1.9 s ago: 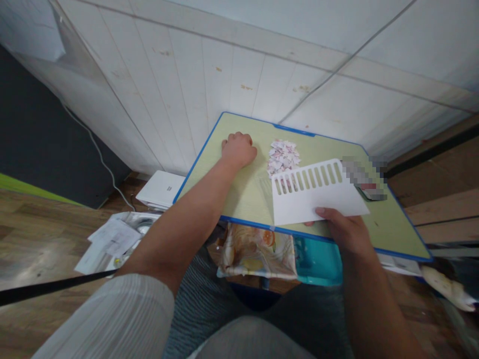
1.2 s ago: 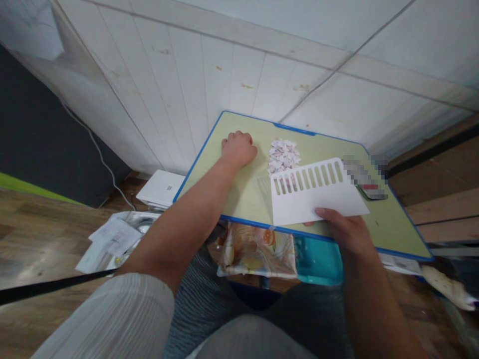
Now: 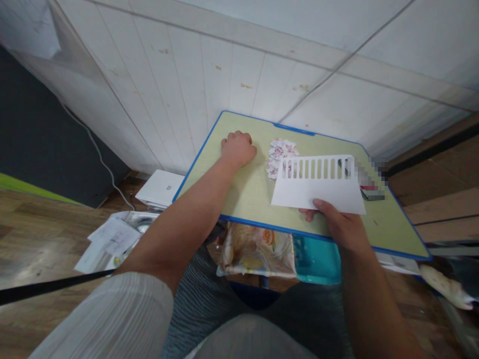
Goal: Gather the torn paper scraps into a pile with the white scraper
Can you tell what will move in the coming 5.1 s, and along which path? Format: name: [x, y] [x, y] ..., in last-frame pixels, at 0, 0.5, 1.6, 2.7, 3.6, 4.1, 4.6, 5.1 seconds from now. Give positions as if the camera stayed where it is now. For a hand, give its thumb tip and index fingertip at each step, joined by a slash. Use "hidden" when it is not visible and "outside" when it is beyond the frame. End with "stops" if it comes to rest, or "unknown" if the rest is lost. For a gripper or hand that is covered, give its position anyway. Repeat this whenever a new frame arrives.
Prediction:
white slotted plastic scraper: [318, 182] [314, 183] [312, 189] [330, 179] [332, 181] [326, 183] [320, 189] [317, 191]
right hand: [311, 199]/[313, 217] [308, 198]/[310, 221] [306, 206]/[310, 216] [322, 194]/[331, 195] [321, 193]/[323, 197] [318, 197]/[321, 200] [314, 203]/[320, 207] [313, 206]/[321, 211]

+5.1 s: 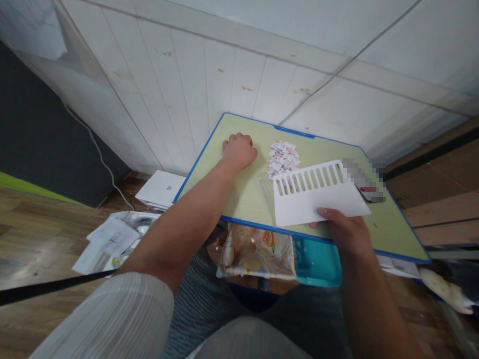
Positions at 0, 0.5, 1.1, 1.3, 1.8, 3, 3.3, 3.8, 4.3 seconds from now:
white slotted plastic scraper: [317, 193] [317, 195] [335, 177] [335, 168] [322, 169] [335, 182] [332, 185] [330, 190] [332, 193]
left hand: [250, 150]/[251, 147] [249, 150]/[251, 147] [249, 150]/[250, 147] [249, 150]/[250, 148] [249, 150]/[250, 147] [242, 155]/[245, 153] [242, 155]/[244, 154] [247, 155]/[248, 152] [240, 169]/[236, 157]
right hand: [313, 209]/[321, 213] [314, 210]/[320, 215] [325, 191]/[328, 190] [318, 180]/[321, 182] [310, 182]/[309, 191] [323, 195]/[321, 199] [320, 198]/[317, 206] [323, 204]/[321, 209] [324, 209]/[322, 211]

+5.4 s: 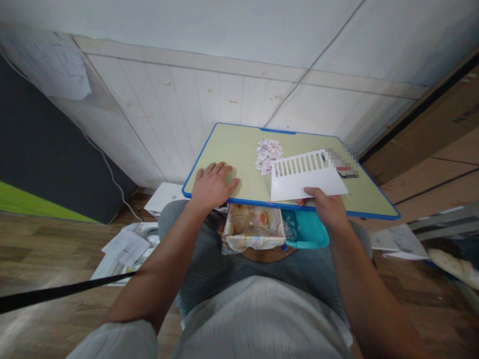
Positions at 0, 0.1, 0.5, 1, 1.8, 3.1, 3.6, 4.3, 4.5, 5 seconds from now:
white slotted plastic scraper: [305, 177] [307, 176] [307, 174] [300, 156] [302, 160] [296, 173] [295, 173] [303, 164] stops
right hand: [303, 188]/[303, 198] [303, 188]/[304, 197] [305, 186]/[307, 187] [289, 167]/[289, 174] [295, 171]/[295, 176] [295, 183]/[296, 189] [294, 184]/[297, 190] [295, 175]/[298, 176] [298, 173]/[301, 174] [300, 178]/[304, 177]

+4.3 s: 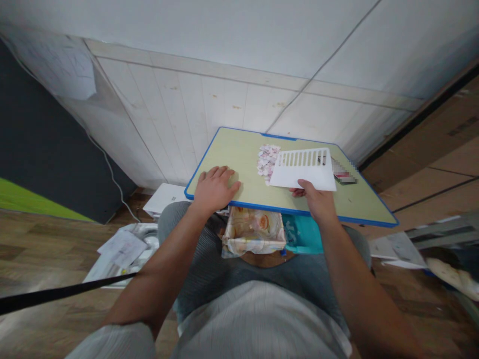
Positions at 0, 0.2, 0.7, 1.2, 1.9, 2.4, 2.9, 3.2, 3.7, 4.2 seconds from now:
white slotted plastic scraper: [304, 170] [308, 169] [306, 172] [318, 174] [324, 180] [331, 185] [325, 181] stops
torn paper scrap: hidden [268, 183] [269, 190] [279, 192] [284, 192] [284, 192] [284, 192] [284, 192] [287, 196] [291, 204]
left hand: [237, 182]/[234, 173] [237, 183]/[234, 173] [237, 183]/[235, 174] [236, 182]/[233, 174] [230, 170]/[227, 166] stops
right hand: [297, 180]/[299, 181] [300, 178]/[302, 180] [302, 183]/[305, 183] [315, 184]/[320, 182] [319, 186]/[318, 191] [325, 195]/[326, 201] [318, 188]/[317, 195] [318, 188]/[318, 194] [322, 191]/[323, 195] [324, 189]/[326, 186]

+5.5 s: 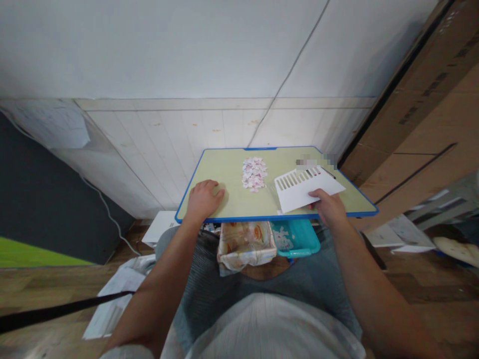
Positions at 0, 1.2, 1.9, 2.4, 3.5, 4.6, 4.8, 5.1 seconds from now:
white slotted plastic scraper: [307, 188] [285, 170] [280, 174] [281, 173] [284, 172] [282, 174] [284, 173] [287, 173]
right hand: [307, 192]/[311, 189] [279, 180]/[282, 187] [275, 184]/[279, 191] [275, 184]/[279, 189] [277, 181]/[282, 186] [278, 184]/[282, 189] [279, 183]/[283, 187] [281, 183]/[284, 185]

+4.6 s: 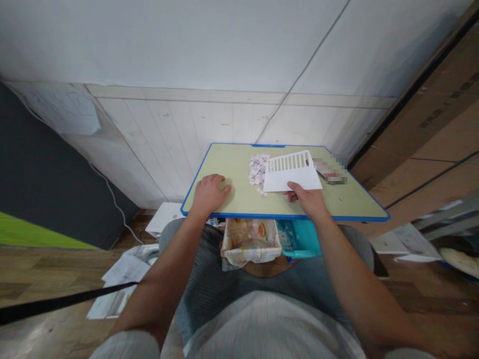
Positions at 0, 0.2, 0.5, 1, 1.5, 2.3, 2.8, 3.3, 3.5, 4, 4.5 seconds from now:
white slotted plastic scraper: [291, 173] [293, 171] [296, 171] [290, 176] [284, 181] [296, 172] [295, 172] [297, 178] [298, 177] [306, 181] [309, 182]
torn paper scrap: hidden hidden hidden hidden hidden hidden hidden [267, 198] [268, 199] [278, 206] [281, 206]
right hand: [286, 182]/[290, 187] [287, 181]/[290, 186] [290, 181]/[292, 184] [286, 186]/[289, 190] [283, 190]/[287, 194] [292, 182]/[295, 184] [289, 182]/[292, 185] [295, 185]/[299, 184] [295, 184]/[300, 183] [306, 186]/[310, 181] [310, 186]/[315, 180]

